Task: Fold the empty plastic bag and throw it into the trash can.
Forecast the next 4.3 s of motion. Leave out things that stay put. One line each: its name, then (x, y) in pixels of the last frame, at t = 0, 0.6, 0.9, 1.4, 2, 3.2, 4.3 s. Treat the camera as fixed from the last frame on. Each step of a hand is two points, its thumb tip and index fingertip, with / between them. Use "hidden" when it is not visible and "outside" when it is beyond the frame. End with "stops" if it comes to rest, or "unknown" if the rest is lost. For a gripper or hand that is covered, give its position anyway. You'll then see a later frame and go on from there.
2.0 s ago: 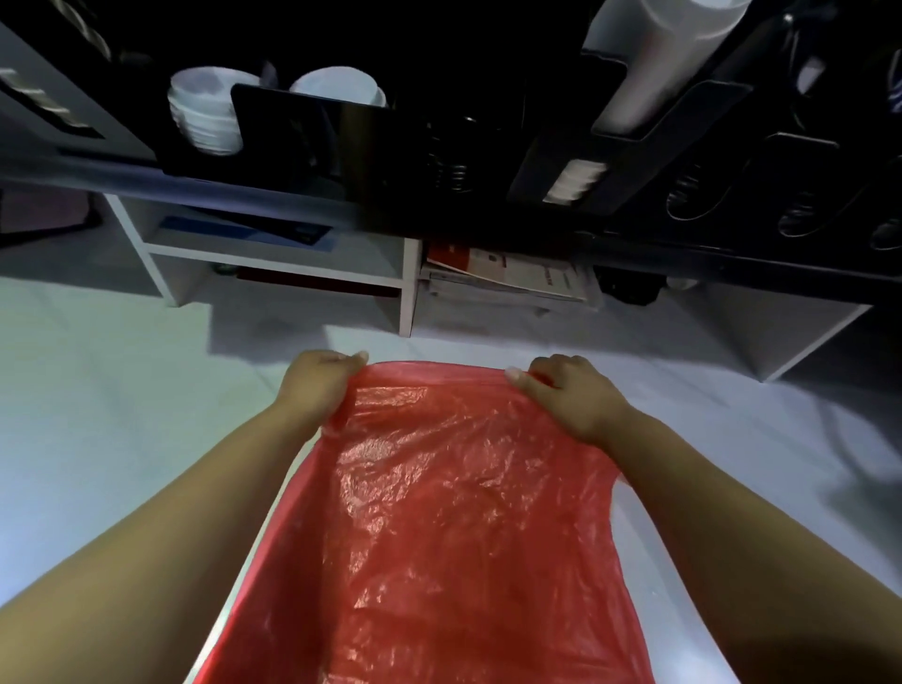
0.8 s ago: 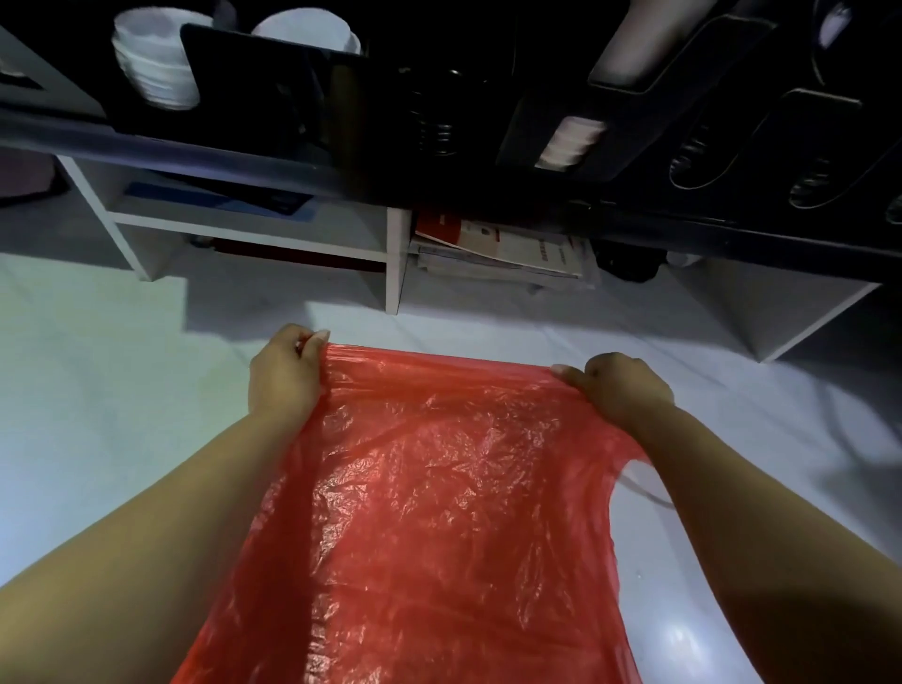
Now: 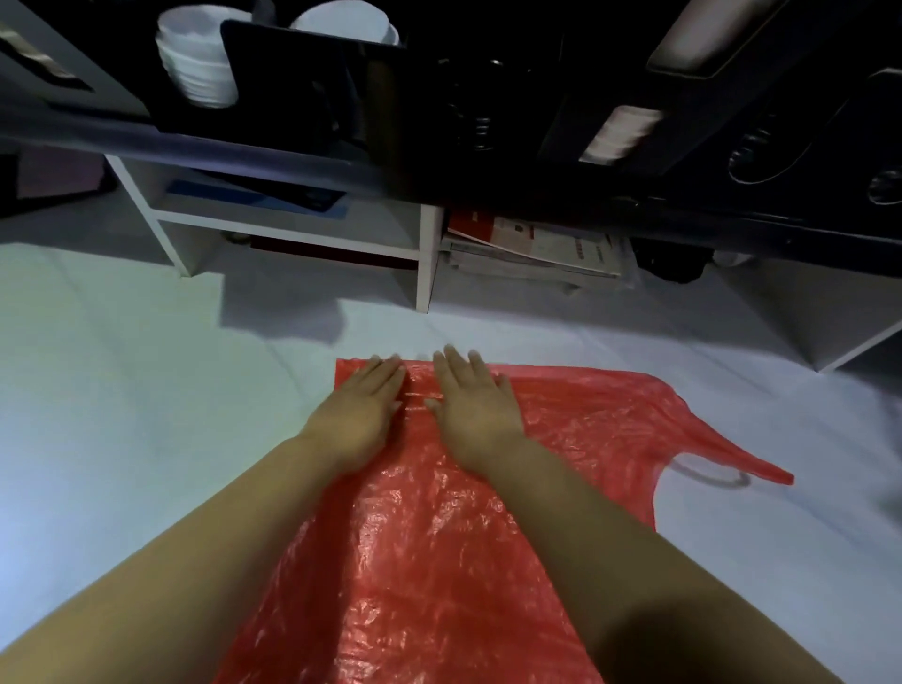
red plastic bag: (458, 557) (464, 563) (471, 561) (473, 537) (480, 533) (528, 486) (526, 497)
left hand: (400, 393)/(403, 354) (397, 413)/(398, 363) (398, 413)/(397, 364) (386, 371)/(384, 359) (406, 448)/(394, 389) (398, 414)/(389, 392) (406, 490)/(397, 424)
right hand: (428, 394)/(438, 344) (539, 433)/(577, 386) (589, 432)/(646, 393) (525, 441)/(556, 390) (411, 468)/(435, 408) (509, 474)/(535, 415) (627, 547)/(673, 498)

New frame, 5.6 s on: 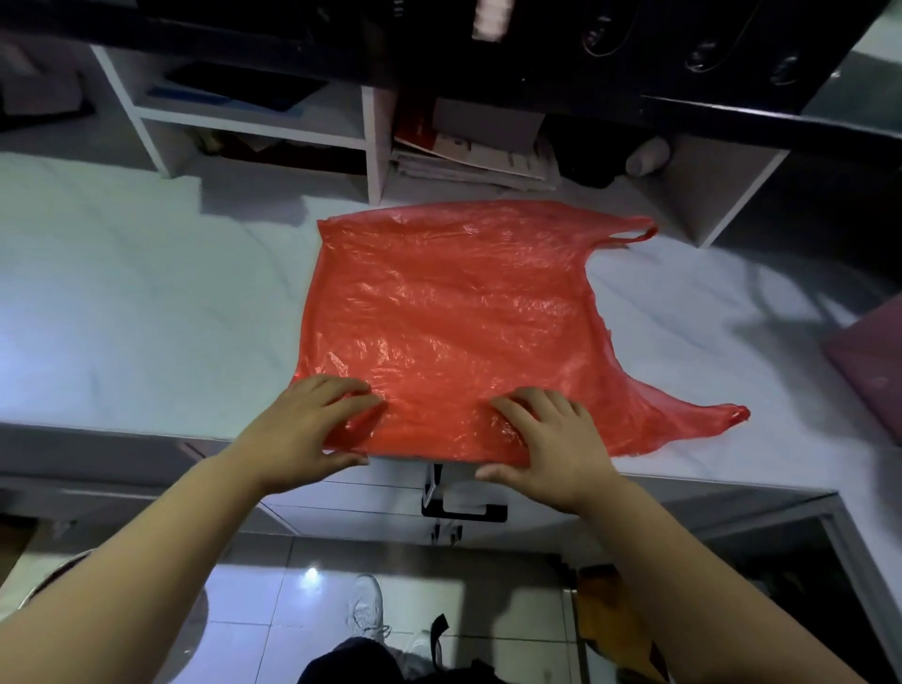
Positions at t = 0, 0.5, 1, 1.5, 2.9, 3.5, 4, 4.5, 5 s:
red plastic bag: (465, 327) (468, 307) (460, 287) (455, 284) (455, 280) (456, 283) (447, 281) stops
left hand: (367, 458)/(378, 401) (345, 387)/(342, 375) (342, 313)/(304, 338) (330, 296)/(322, 304) (363, 321)/(372, 287) (360, 324)/(368, 287) (367, 365)/(367, 342) (349, 328)/(357, 327) (330, 290)/(319, 310)
right hand: (476, 463)/(493, 399) (513, 367)/(510, 367) (471, 365)/(483, 336) (473, 317)/(494, 323) (413, 336)/(431, 297) (541, 344)/(585, 309) (458, 376)/(469, 371) (479, 328)/(476, 331) (472, 265)/(486, 253)

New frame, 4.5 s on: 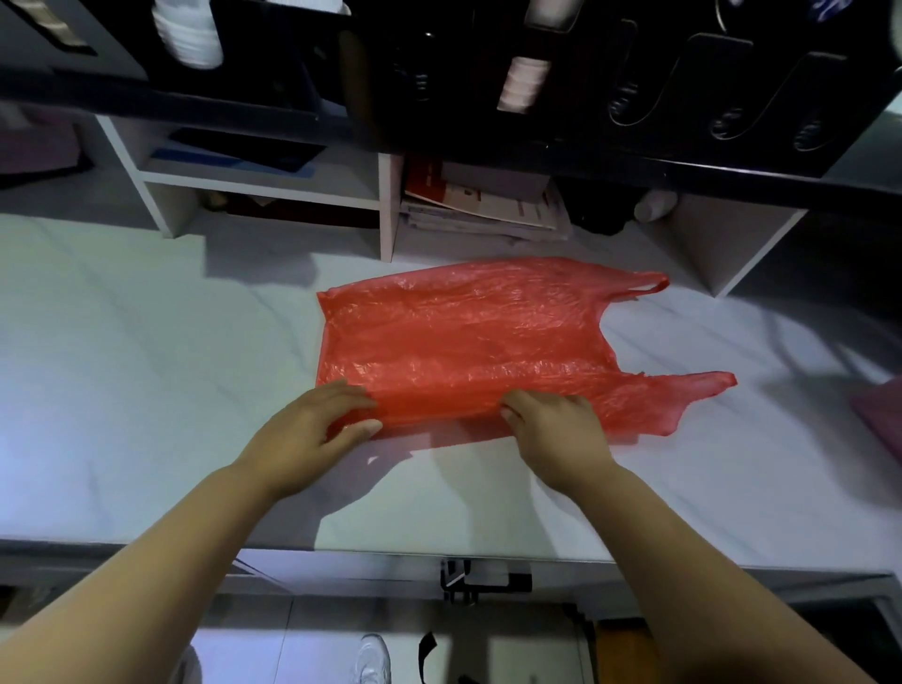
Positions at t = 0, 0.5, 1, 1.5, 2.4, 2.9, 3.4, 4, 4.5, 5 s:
red plastic bag: (476, 353) (473, 351) (480, 346) (469, 358) (464, 369) (467, 382) (499, 382) (498, 390) (494, 406) (485, 411)
left hand: (378, 423)/(380, 407) (351, 369)/(339, 390) (345, 377)/(318, 338) (385, 390)/(387, 350) (396, 431)/(386, 369) (384, 443)/(377, 438) (350, 408)/(338, 392) (342, 364)/(316, 343) (369, 403)/(368, 382) (381, 386)/(386, 348)
right hand: (510, 406)/(505, 406) (500, 337)/(512, 321) (428, 390)/(435, 353) (450, 398)/(472, 355) (458, 454)/(470, 385) (453, 467)/(464, 431) (502, 372)/(502, 366) (409, 386)/(420, 340) (396, 394)/(408, 346) (466, 408)/(492, 365)

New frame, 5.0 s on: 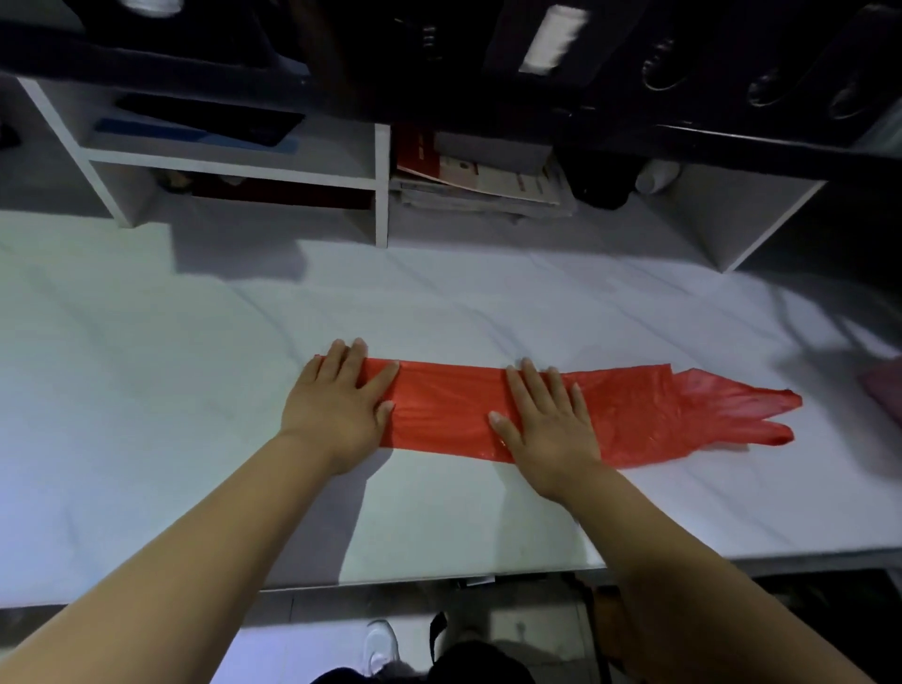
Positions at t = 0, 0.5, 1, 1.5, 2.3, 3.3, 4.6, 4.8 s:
red plastic bag: (510, 413) (514, 414) (522, 412) (535, 378) (575, 425) (596, 418) (589, 408) (592, 410)
left hand: (398, 393)/(395, 348) (486, 408)/(485, 366) (496, 409)/(484, 368) (511, 385)/(494, 358) (544, 480)/(536, 458) (570, 460)/(554, 492) (590, 519)/(580, 448) (600, 521)/(574, 468)
right hand: (493, 413)/(510, 360) (541, 417)/(551, 363) (642, 399)/(657, 354) (593, 443)/(560, 404) (628, 510)/(590, 466) (630, 475)/(630, 493) (632, 484)/(606, 412) (627, 512)/(608, 420)

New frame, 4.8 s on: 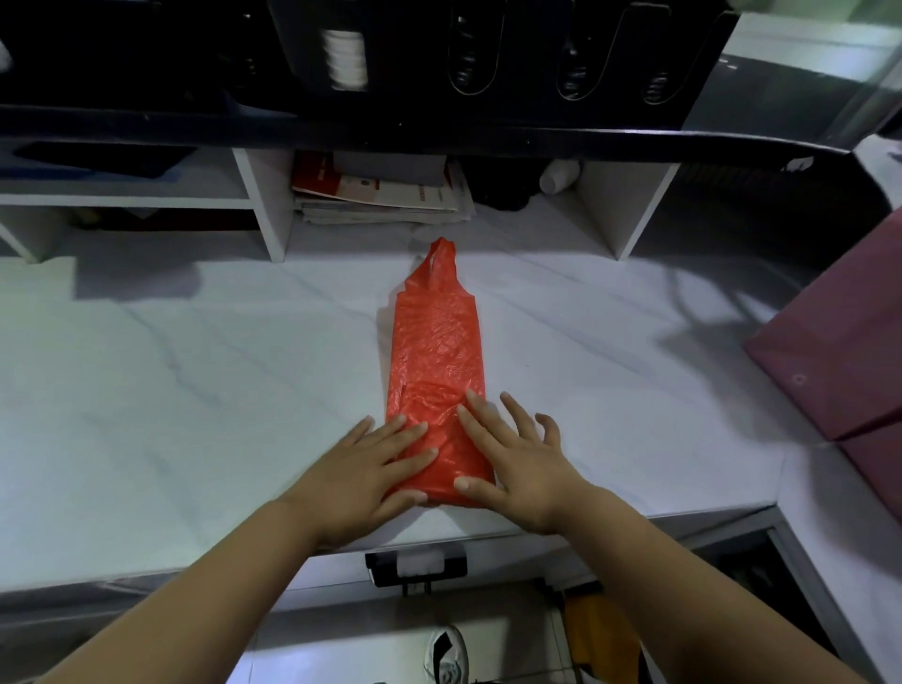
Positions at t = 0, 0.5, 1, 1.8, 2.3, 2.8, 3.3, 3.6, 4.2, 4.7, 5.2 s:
red plastic bag: (437, 391) (436, 389) (440, 389) (441, 396) (442, 409) (440, 387) (431, 351) (428, 344) (427, 355) stops
left hand: (432, 492)/(435, 449) (422, 504)/(432, 417) (424, 399)/(408, 401) (420, 404)/(422, 388) (425, 422)/(436, 384) (416, 408)/(425, 376) (411, 356)/(405, 345) (404, 332)/(396, 344) (415, 370)/(427, 336) (420, 352)/(413, 332) (421, 351)/(417, 315)
right hand: (457, 481)/(460, 400) (483, 448)/(462, 430) (474, 391)/(484, 418) (465, 402)/(447, 371) (463, 461)/(450, 395) (484, 395)/(461, 409) (478, 342)/(460, 357) (456, 344)/(460, 351) (446, 380)/(451, 324) (433, 350)/(434, 315) (433, 352)/(432, 318)

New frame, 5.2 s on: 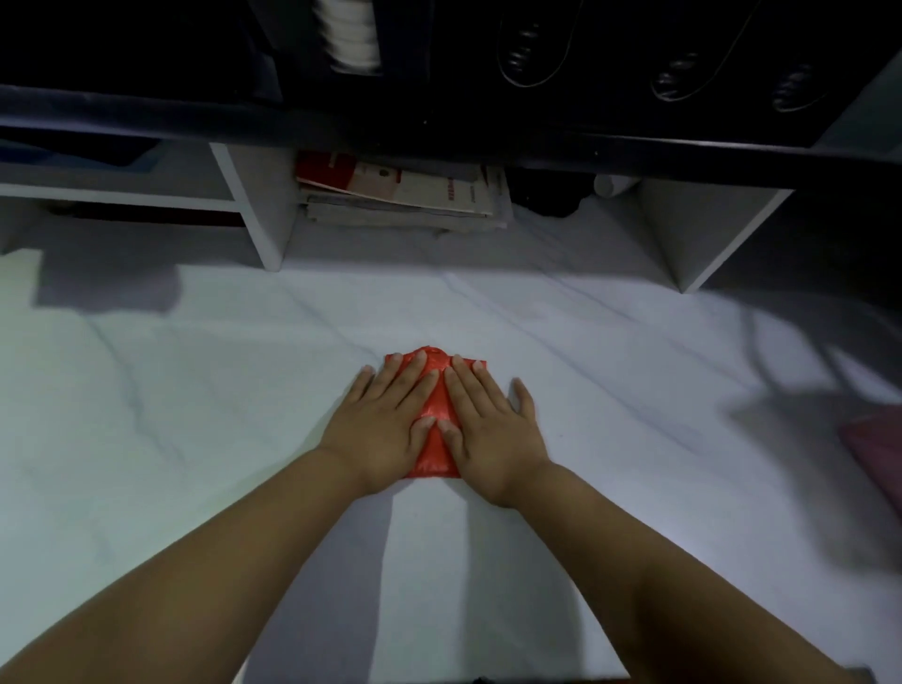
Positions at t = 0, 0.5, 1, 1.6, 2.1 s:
red plastic bag: (435, 413) (388, 521) (236, 652) outside outside
left hand: (430, 417)/(430, 359) (381, 531)/(384, 481) outside/(243, 667) outside outside
right hand: (445, 420)/(448, 364) (394, 600)/(405, 502) outside/(270, 621) outside outside

